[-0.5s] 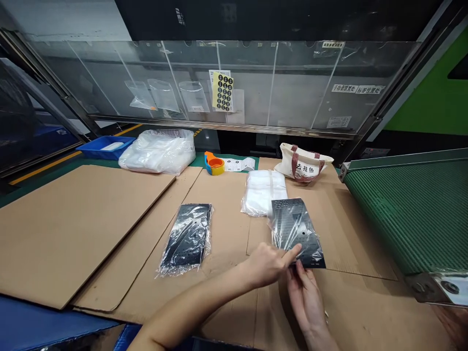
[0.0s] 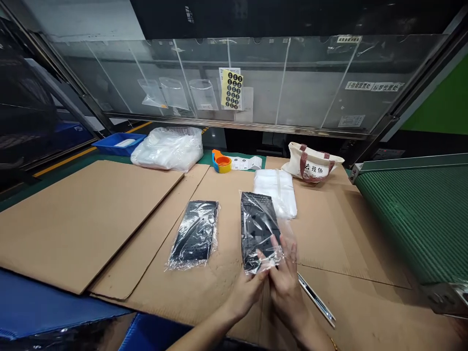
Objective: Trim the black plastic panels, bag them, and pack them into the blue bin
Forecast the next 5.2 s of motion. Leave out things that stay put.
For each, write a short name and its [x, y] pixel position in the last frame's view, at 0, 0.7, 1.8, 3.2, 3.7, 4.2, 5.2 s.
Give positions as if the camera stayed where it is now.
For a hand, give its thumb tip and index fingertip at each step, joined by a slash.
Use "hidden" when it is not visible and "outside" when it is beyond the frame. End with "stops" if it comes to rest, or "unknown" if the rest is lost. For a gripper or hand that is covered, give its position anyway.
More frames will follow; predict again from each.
black plastic panel: [260, 230] [234, 236] [191, 233] hidden hidden [208, 215] [208, 215]
clear plastic bag: [263, 235] [236, 239] [193, 236] hidden hidden [201, 228] [201, 228]
left hand: [267, 265]/[276, 253] [232, 266]/[239, 271] [184, 252]/[184, 271] unknown
right hand: [271, 266]/[257, 250] [249, 272]/[238, 264] [251, 288]/[246, 290] [306, 268]/[311, 258] [362, 238]/[366, 226] [334, 310]/[325, 286] [338, 270]/[325, 264]

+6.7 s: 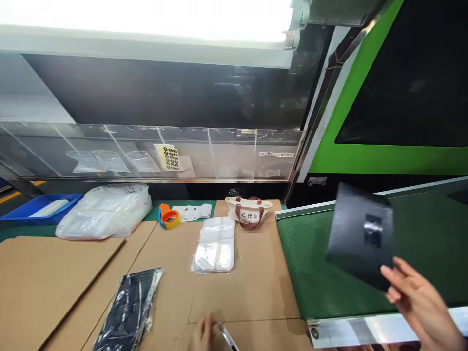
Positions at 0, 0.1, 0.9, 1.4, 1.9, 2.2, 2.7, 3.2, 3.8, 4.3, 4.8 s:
black plastic panel: [362, 235] [311, 262] outside outside outside outside outside outside outside [133, 329] [155, 321]
silver utility knife: [227, 337] [227, 337] [236, 348] [217, 317] [132, 350] [108, 349] outside outside outside [217, 332] outside
left hand: [216, 305]/[218, 315] [219, 299]/[225, 299] [160, 316]/[157, 332] [128, 334]/[140, 346] [100, 350]/outside outside outside [102, 350]/outside outside [105, 339]/[114, 318] outside/[132, 328]
right hand: [360, 276]/[367, 266] [328, 296]/[331, 282] outside [211, 335]/[223, 336] outside/[136, 345] outside/[120, 333] outside/[113, 341] outside/[114, 336] outside/[109, 348] [211, 331]/[219, 319] [225, 319]/[222, 316]

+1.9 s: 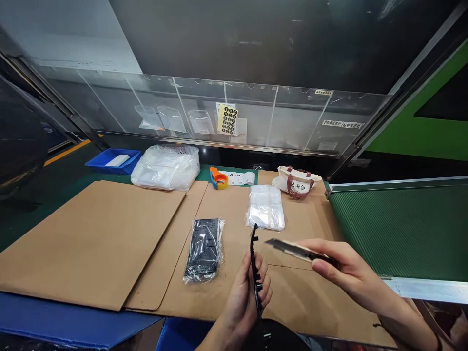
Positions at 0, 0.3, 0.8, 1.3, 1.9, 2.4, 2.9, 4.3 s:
black plastic panel: [255, 271] [256, 281] [257, 279] [258, 279] [257, 276] [244, 249] [252, 248] [286, 264]
silver utility knife: [300, 253] [288, 248] hidden hidden hidden [299, 260] stops
left hand: [254, 252]/[257, 269] [255, 255]/[257, 271] [258, 257]/[258, 273] [253, 253]/[259, 272] [258, 257]/[260, 271] [228, 251]/[229, 239] [243, 256]/[246, 247] [256, 273]/[264, 242]
right hand: [308, 260]/[291, 251] [307, 256]/[285, 240] [309, 260]/[285, 244] [315, 255]/[290, 239] [311, 265]/[287, 247] [290, 263]/[287, 258] [305, 257]/[292, 256] [329, 253]/[313, 253]

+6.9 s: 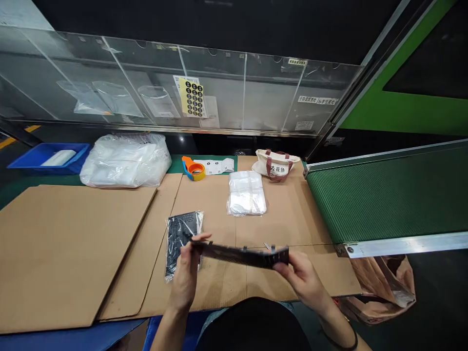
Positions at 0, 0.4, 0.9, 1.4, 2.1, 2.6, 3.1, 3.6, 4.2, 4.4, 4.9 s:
black plastic panel: [238, 254] [241, 249] [237, 241] [273, 223] [289, 218] [266, 217] [266, 219] [265, 220] [258, 223] [259, 221] [259, 237]
left hand: [186, 245]/[206, 234] [194, 260]/[190, 223] [195, 244]/[196, 215] [242, 199]/[248, 201] [247, 214]/[246, 211] [237, 211]/[236, 209] [243, 209]/[240, 207] [247, 206]/[244, 205] [239, 196]/[237, 197] [234, 192]/[233, 192] [243, 201]/[241, 203]
right hand: [273, 261]/[263, 254] [282, 253]/[296, 229] [277, 248]/[266, 234] [294, 241]/[284, 233] [292, 232]/[291, 230] [271, 231]/[270, 232] [272, 234]/[270, 237] [270, 235]/[269, 238] [264, 238]/[262, 237] [263, 236]/[263, 236] [278, 242]/[274, 241]

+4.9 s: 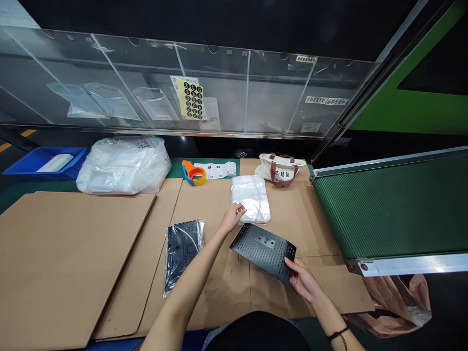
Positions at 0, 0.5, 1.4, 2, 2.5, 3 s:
black plastic panel: [264, 252] [272, 233] [262, 242] [244, 244] [274, 225] [258, 236]
clear plastic bag: [249, 200] [247, 201] [246, 222] [241, 243] [275, 229] [257, 237]
left hand: [246, 210]/[244, 212] [244, 222]/[244, 224] [253, 242]/[255, 245] [260, 259]/[265, 262] [272, 274]/[270, 281] [221, 227]/[225, 222]
right hand: [285, 258]/[280, 255] [277, 251]/[280, 250] [267, 264]/[268, 262] [260, 267]/[264, 266] [278, 247]/[276, 245] [279, 263]/[273, 247]

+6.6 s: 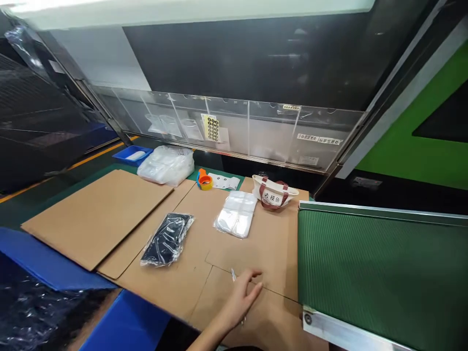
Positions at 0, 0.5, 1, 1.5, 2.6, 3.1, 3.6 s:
black plastic panel: hidden [238, 266] [202, 298] [183, 287] [194, 272] [195, 271] [186, 267]
left hand: [261, 283]/[263, 274] [200, 261]/[212, 257] unknown

